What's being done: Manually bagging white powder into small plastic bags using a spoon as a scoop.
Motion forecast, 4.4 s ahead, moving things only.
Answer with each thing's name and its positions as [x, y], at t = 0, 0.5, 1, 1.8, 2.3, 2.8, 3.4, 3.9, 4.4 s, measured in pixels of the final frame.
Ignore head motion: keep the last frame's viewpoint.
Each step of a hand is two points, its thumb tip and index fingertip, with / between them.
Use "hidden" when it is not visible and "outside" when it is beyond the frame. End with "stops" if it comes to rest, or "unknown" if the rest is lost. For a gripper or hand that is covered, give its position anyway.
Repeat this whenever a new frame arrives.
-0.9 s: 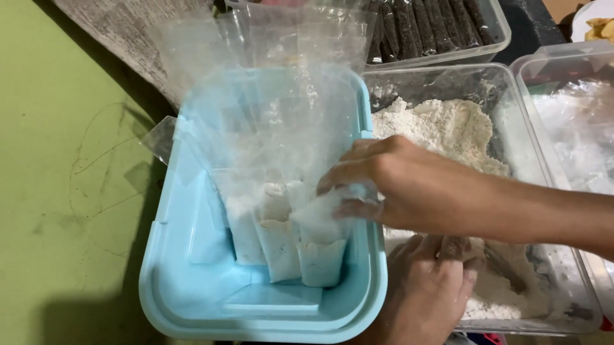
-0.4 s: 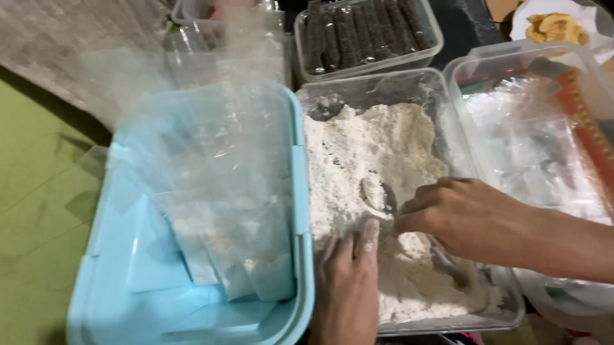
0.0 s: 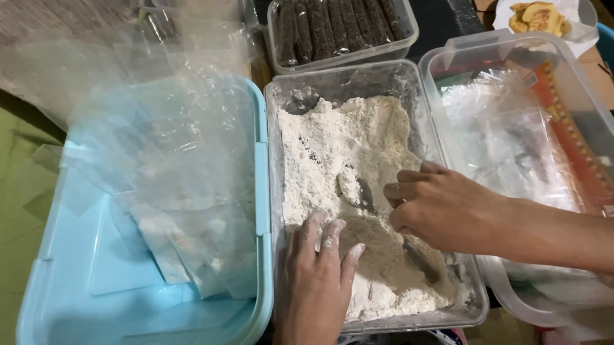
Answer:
metal spoon: [395, 235] [381, 216] [370, 177] [381, 174] [385, 184] [404, 174] stops
left hand: [360, 248]/[338, 222] [359, 247]/[342, 224] [355, 248]/[340, 220] [362, 247]/[338, 218] [358, 245]/[342, 221] [336, 249]/[345, 235] [352, 251]/[340, 229] stops
right hand: [408, 225]/[411, 233] [446, 253]/[427, 253] [387, 161]/[378, 162] [415, 159]/[383, 163] [394, 188]/[386, 164] [397, 239]/[376, 240] [476, 95]/[456, 97] [470, 105]/[442, 100] [584, 21]/outside

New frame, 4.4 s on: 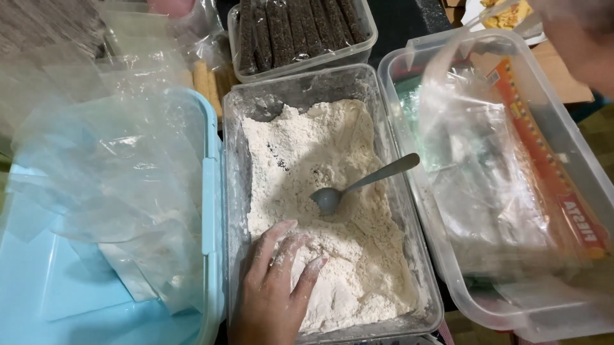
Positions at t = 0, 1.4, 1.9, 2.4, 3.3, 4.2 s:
small empty clear plastic bag: hidden hidden hidden [486, 213] [374, 214] [319, 273]
left hand: [317, 262]/[307, 242] [324, 264]/[314, 241] [325, 264]/[316, 241] [324, 264]/[313, 239] [326, 265]/[300, 218] [322, 277]/[294, 223]
right hand: [537, 19]/[570, 21] [478, 252]/[496, 228] [493, 296]/[470, 268] [489, 242]/[465, 228] [383, 186]/[352, 214] [336, 299]/[292, 301]

